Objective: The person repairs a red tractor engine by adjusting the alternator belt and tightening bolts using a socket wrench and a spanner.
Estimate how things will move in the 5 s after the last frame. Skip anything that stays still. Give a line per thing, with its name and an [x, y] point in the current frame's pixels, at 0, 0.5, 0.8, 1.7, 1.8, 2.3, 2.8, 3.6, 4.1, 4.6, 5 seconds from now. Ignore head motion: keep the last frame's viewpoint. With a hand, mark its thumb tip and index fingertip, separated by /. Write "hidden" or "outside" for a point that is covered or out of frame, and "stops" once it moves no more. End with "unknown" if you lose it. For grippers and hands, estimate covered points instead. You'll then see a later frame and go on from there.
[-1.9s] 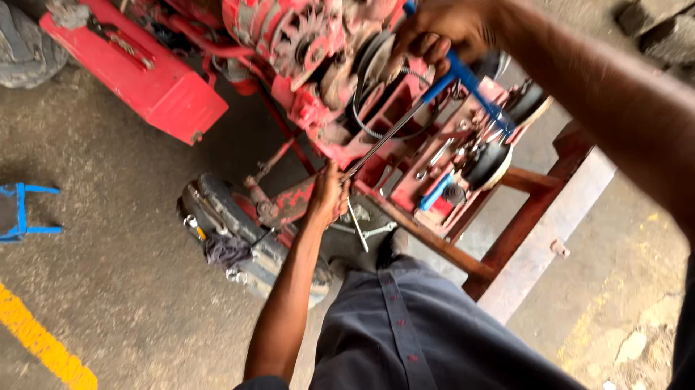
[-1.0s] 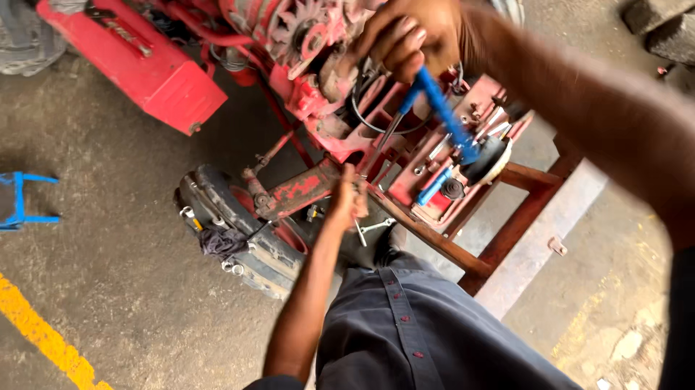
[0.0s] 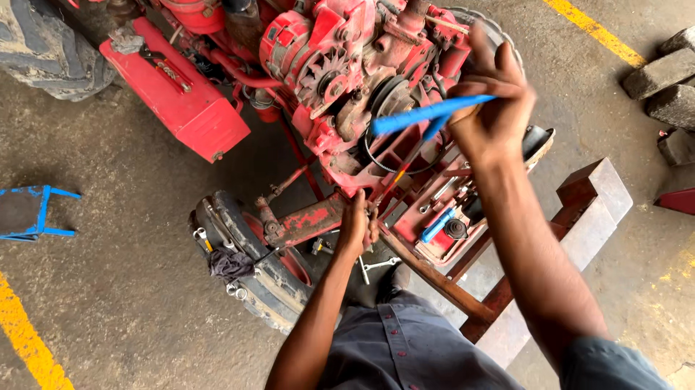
blue T-handle socket wrench: [430, 132] [459, 158] [467, 170] [411, 150] [392, 187] [439, 190] [473, 184] [509, 161] [461, 214] [424, 231] [394, 245]
bent red hose pipe: [368, 230] [343, 221] [340, 222] [368, 260] [371, 267] [368, 260] [359, 245] [339, 239] [308, 237] [322, 244] [346, 219]
small metal hose clamp: hidden hidden hidden hidden hidden hidden hidden [341, 204] [311, 195] [302, 194] [320, 179]
left hand: [358, 191]/[371, 214] [320, 188]/[343, 196] [313, 183]/[342, 194] [378, 215]/[375, 238] [384, 223]/[378, 241] [388, 221]/[378, 243] [362, 206]/[373, 225] [326, 200]/[350, 200] [301, 201]/[314, 191] [299, 199]/[308, 187] [316, 184]/[325, 163]
right hand: [514, 44]/[485, 27] [524, 99]/[520, 111] [532, 100]/[522, 116] [399, 125]/[375, 109] [360, 147]/[332, 135] [516, 90]/[500, 105] [570, 120]/[562, 117] [632, 95]/[624, 102] [539, 127]/[542, 149] [393, 215]/[376, 210] [350, 245]/[350, 226]

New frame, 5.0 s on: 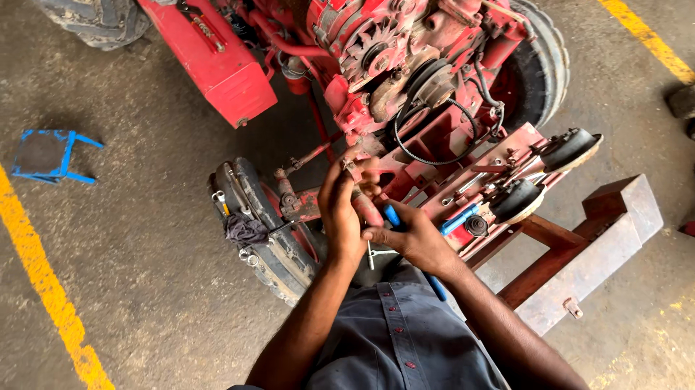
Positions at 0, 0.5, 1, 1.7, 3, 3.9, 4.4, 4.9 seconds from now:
blue T-handle socket wrench: [410, 244] [442, 226] [481, 239] [485, 241] [480, 218] [459, 226] [441, 170] [434, 173]
bent red hose pipe: [367, 210] [415, 199] [475, 218] [489, 218] [478, 218] [478, 218] [441, 203] [394, 187]
small metal hose clamp: [349, 166] [366, 181] [470, 173] [481, 179] [470, 177] hidden hidden hidden
left hand: [345, 169]/[356, 151] [365, 183]/[373, 159] [468, 185]/[466, 163] [475, 187]/[475, 174] [482, 194]/[471, 162] [474, 199]/[457, 181] [436, 212]/[429, 199] [390, 203]/[389, 200]
right hand: [367, 236]/[369, 218] [426, 200]/[413, 192] [487, 178]/[453, 181] [490, 172]/[463, 179] [480, 170]/[452, 178] [459, 191]/[446, 190] [428, 173]/[417, 169] [383, 182]/[373, 174]

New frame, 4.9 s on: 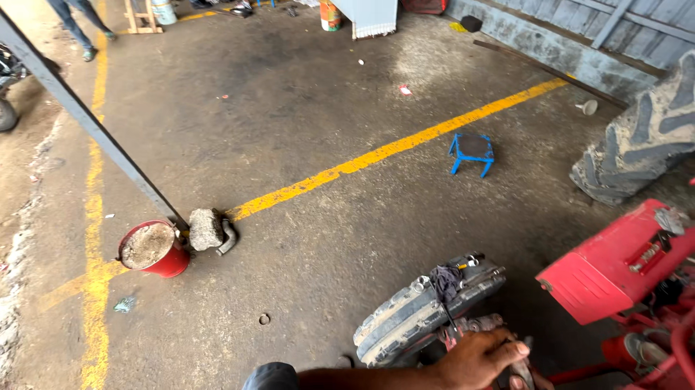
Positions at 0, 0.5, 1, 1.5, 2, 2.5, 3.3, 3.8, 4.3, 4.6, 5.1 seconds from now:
bent red hose pipe: [521, 370] outside outside outside outside outside outside outside outside outside outside
left hand: [521, 349]/[516, 354] [524, 358]/[530, 367] outside outside outside outside outside outside outside outside [513, 350]/[525, 350]
right hand: [513, 364]/[514, 353] [526, 389]/[530, 386] outside outside outside outside outside outside outside outside outside

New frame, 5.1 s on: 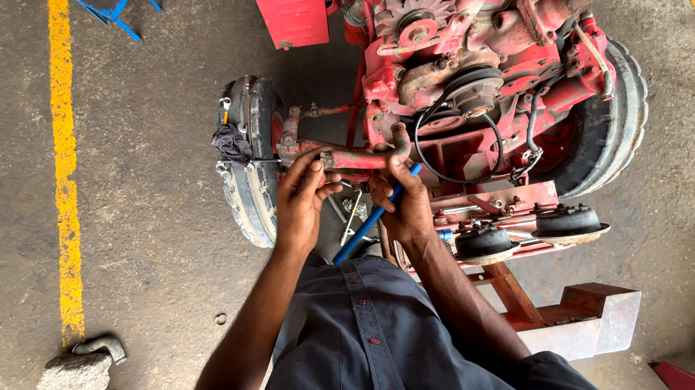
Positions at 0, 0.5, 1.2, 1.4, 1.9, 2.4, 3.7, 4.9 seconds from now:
blue T-handle socket wrench: [375, 217] [355, 196] [310, 115] [305, 104] [287, 72] [285, 77] [530, 333] [498, 251]
bent red hose pipe: [367, 160] [323, 129] outside outside outside stops
left hand: [316, 164]/[327, 151] [306, 146]/[309, 155] outside/[265, 1] outside [286, 9]/[289, 8] outside [419, 268]/[419, 264] [428, 273]/[426, 268]
right hand: [399, 156]/[395, 159] [342, 154]/[338, 142] [323, 90]/[318, 98] [321, 88]/[314, 97] [303, 66]/[292, 76] [305, 73]/[298, 80] [574, 348]/[591, 337] [516, 247]/[511, 241]

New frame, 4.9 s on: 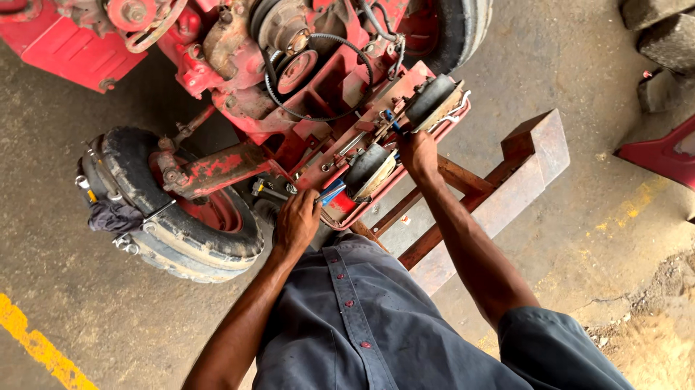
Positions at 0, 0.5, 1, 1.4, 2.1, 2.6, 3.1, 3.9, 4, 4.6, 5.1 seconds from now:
blue T-handle socket wrench: [380, 148] [380, 152] [392, 163] [343, 161] stops
dark cloth rag: [115, 217] [115, 217] [115, 217] [115, 217] [156, 186] [146, 175] [249, 67] [224, 44] [225, 43] [236, 166] [191, 120]
left hand: [320, 204]/[314, 201] [326, 207]/[317, 202] [311, 199]/[300, 195] [144, 183]/[130, 178] [82, 172]/[103, 168] [60, 133]/[87, 106] [131, 165]/[156, 164] [164, 117]/[179, 124] [159, 80]/[164, 84] [168, 52]/[164, 54] [109, 131]/[121, 132]
right hand: [401, 134]/[397, 131] [399, 121]/[396, 122] [405, 176]/[399, 172] [290, 219]/[278, 220] [124, 172]/[127, 165] [97, 176]/[109, 169] [227, 48]/[238, 39] [193, 39]/[192, 18] [195, 41]/[194, 21] [209, 150]/[211, 144] [164, 105]/[164, 99]

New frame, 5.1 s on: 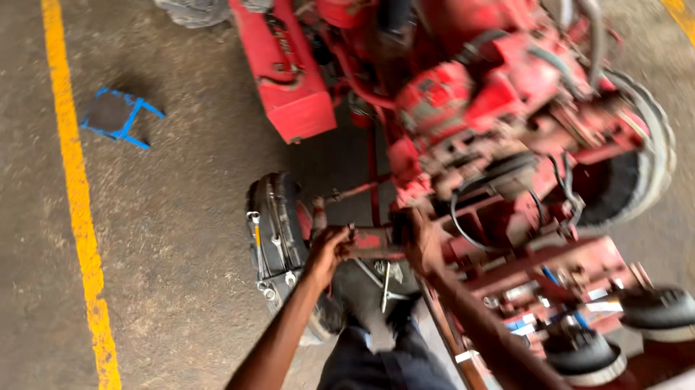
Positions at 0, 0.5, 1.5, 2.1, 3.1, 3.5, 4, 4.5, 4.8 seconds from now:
dark cloth rag: [401, 230] [382, 146] [368, 172] [528, 383] hidden hidden hidden hidden hidden
slim steel spanner: hidden hidden hidden hidden [631, 309] [631, 309] [631, 309] [618, 313] [649, 328]
left hand: [343, 231]/[347, 231] [279, 81]/[275, 76] [326, 163]/[340, 160] [444, 292]/[438, 302] [581, 328]/[600, 309] [676, 381]/outside outside [535, 331]/[552, 311] [529, 325]/[545, 303]
right hand: [408, 225]/[406, 218] [382, 152]/[377, 147] [370, 177]/[366, 167] [518, 367]/[506, 361] [605, 277]/[606, 278] [614, 284]/[603, 275] [590, 270]/[581, 266] [597, 299]/[589, 294] [614, 308]/[603, 298]

